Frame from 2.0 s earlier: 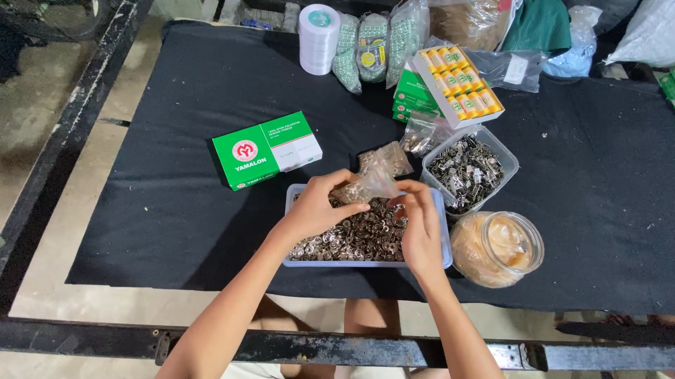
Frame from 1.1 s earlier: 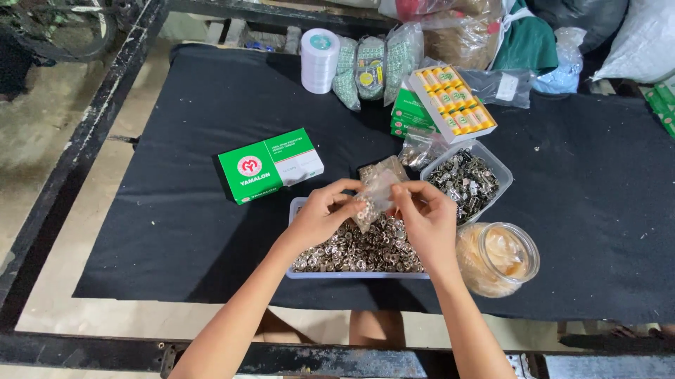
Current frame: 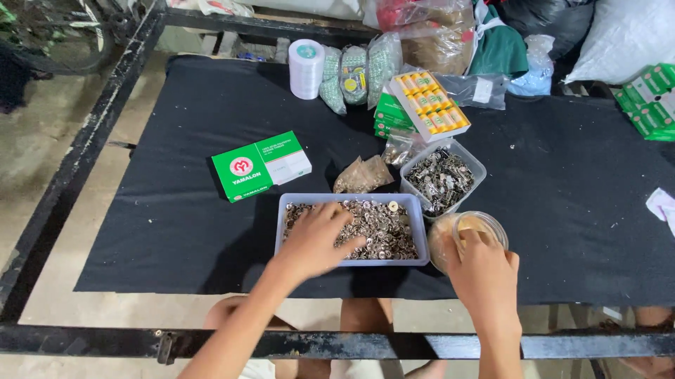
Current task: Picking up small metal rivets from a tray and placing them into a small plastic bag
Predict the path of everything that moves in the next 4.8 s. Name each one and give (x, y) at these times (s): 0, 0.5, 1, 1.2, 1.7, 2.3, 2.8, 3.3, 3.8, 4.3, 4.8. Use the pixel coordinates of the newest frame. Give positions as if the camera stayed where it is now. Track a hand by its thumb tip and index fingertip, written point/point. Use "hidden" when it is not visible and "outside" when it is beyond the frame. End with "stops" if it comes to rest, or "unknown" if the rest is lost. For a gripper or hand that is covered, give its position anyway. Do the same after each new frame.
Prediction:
small clear plastic bag: hidden hidden (470, 240) (484, 241) (397, 285) (371, 306) (373, 319) (368, 313) (362, 316) (360, 320) (363, 358)
left hand: (364, 240)/(349, 226) (352, 264)/(368, 243) (365, 285)/(368, 241) (365, 285)/(363, 236) (379, 317)/(376, 284) (366, 314)/(367, 301) (356, 316)/(353, 295) (350, 318)/(354, 312) (344, 312)/(346, 300) (343, 309)/(338, 289) (363, 331)/(364, 328)
right hand: (449, 236)/(458, 245) (452, 237)/(460, 252) (460, 228)/(464, 234) (471, 230)/(479, 227) (398, 289)/(405, 291) (382, 311)/(385, 307) (392, 327)/(389, 316) (386, 314)/(385, 313) (383, 313)/(381, 306) (382, 318)/(385, 302) (382, 321)/(370, 319)

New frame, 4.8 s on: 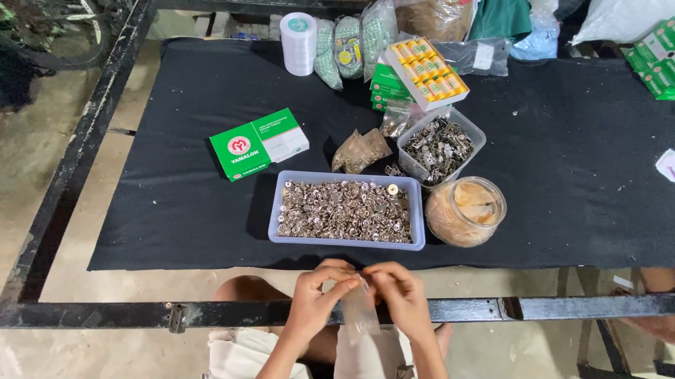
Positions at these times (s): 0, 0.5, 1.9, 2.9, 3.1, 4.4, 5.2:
small clear plastic bag: (359, 307) (358, 288) (357, 282) (361, 280) (351, 274) (343, 269) (343, 272)
left hand: (357, 282)/(358, 280) (359, 283)/(357, 276) (347, 272)/(357, 264) (358, 280)/(362, 261) (350, 273)/(363, 253) (354, 271)/(357, 249) (357, 284)/(356, 252)
right hand: (377, 274)/(365, 273) (359, 284)/(353, 274) (365, 271)/(367, 267) (366, 270)/(363, 266) (362, 278)/(356, 261) (386, 213)/(388, 198) (381, 208)/(382, 203)

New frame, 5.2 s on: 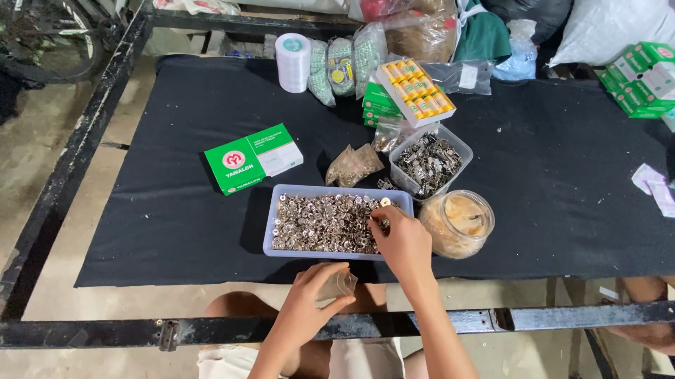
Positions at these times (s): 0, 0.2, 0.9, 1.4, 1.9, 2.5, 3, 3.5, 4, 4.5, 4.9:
small clear plastic bag: (336, 286) (335, 287) (335, 283) (332, 283) (330, 282) (321, 278) (329, 209) (330, 190) (330, 192) (335, 194) (338, 200)
left hand: (350, 297)/(349, 265) (351, 299)/(347, 263) (350, 300)/(345, 263) (348, 290)/(342, 262) (348, 289)/(342, 258) (339, 282)/(331, 254) (356, 221)/(343, 199) (355, 191)/(353, 186) (347, 192)/(350, 186) (342, 201)/(346, 187) (340, 205)/(347, 188)
right hand: (373, 221)/(374, 217) (366, 223)/(376, 221) (360, 280)/(357, 276) (366, 278)/(355, 276) (361, 200)/(364, 198) (356, 201)/(354, 193) (353, 204)/(355, 192) (349, 200)/(352, 186) (356, 197)/(356, 188) (358, 193)/(350, 191) (353, 199)/(349, 195)

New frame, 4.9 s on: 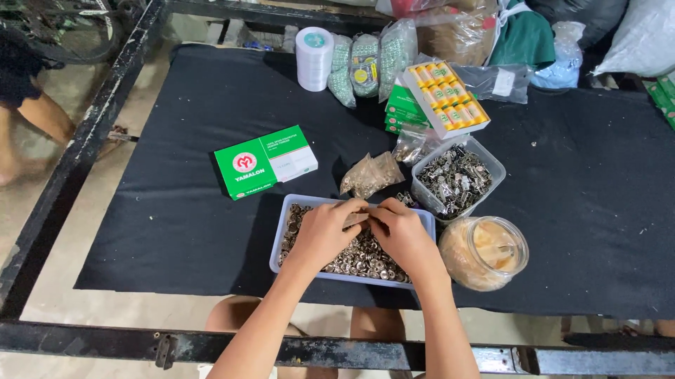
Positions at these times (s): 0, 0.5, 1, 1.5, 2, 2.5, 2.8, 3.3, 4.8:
small clear plastic bag: (354, 219) (347, 213) (348, 214) (350, 216) (354, 214) (359, 216) (359, 215) (345, 212) (341, 223)
left hand: (356, 225)/(365, 206) (363, 213)/(369, 200) (366, 214)/(370, 201) (368, 216)/(372, 208) (369, 214)/(375, 192) (374, 232)/(372, 195) (376, 231)/(365, 196) (362, 212)/(347, 199) (362, 211)/(360, 202)
right hand: (370, 218)/(367, 213) (374, 211)/(368, 207) (379, 210)/(371, 203) (375, 214)/(370, 204) (388, 204)/(382, 196) (382, 212)/(373, 199) (381, 213)/(376, 194) (368, 224)/(364, 212) (367, 229)/(361, 221)

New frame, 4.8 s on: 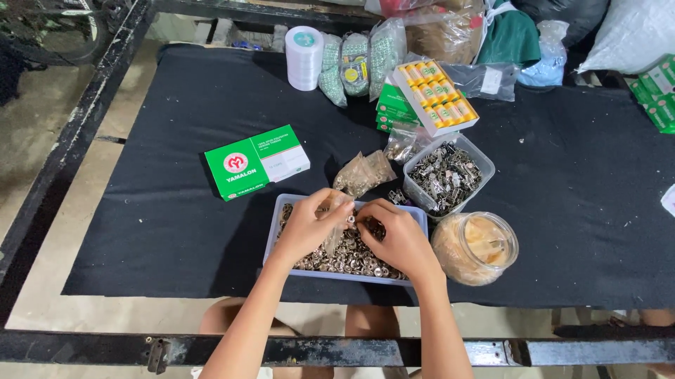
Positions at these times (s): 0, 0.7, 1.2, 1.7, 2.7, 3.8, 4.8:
small clear plastic bag: (333, 221) (329, 213) (319, 202) (331, 212) (335, 209) (334, 211) (326, 216)
left hand: (354, 208)/(352, 200) (350, 202)/(350, 196) (335, 195)/(325, 190) (349, 212)/(341, 204) (350, 212)/(349, 210) (339, 204)/(356, 199) (348, 223)/(354, 218)
right hand: (360, 227)/(353, 219) (365, 220)/(361, 217) (373, 220)/(363, 214) (377, 236)/(368, 228) (346, 236)/(353, 219) (350, 224)/(346, 220) (356, 229)/(343, 223)

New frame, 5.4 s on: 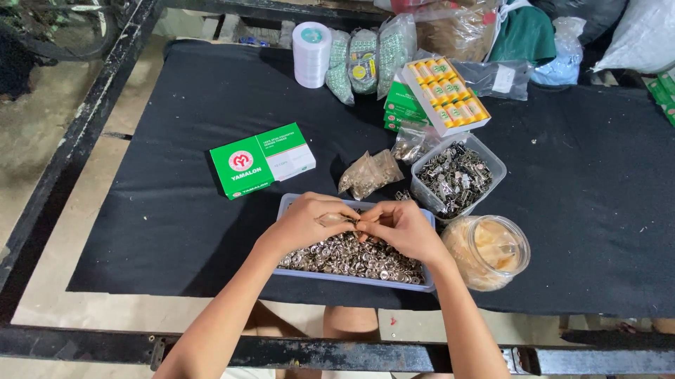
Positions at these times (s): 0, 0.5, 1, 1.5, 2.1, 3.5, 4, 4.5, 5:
left hand: (354, 227)/(356, 220) (352, 215)/(361, 204) (349, 217)/(357, 207) (354, 228)/(362, 219) (355, 236)/(365, 227) (353, 214)/(359, 211) stops
right hand: (360, 228)/(355, 222) (362, 226)/(356, 217) (363, 220)/(357, 211) (360, 231)/(358, 219) (359, 242)/(365, 232) (365, 217)/(354, 208) (362, 219)/(355, 211) (360, 221)/(353, 212) (362, 218)/(356, 206)

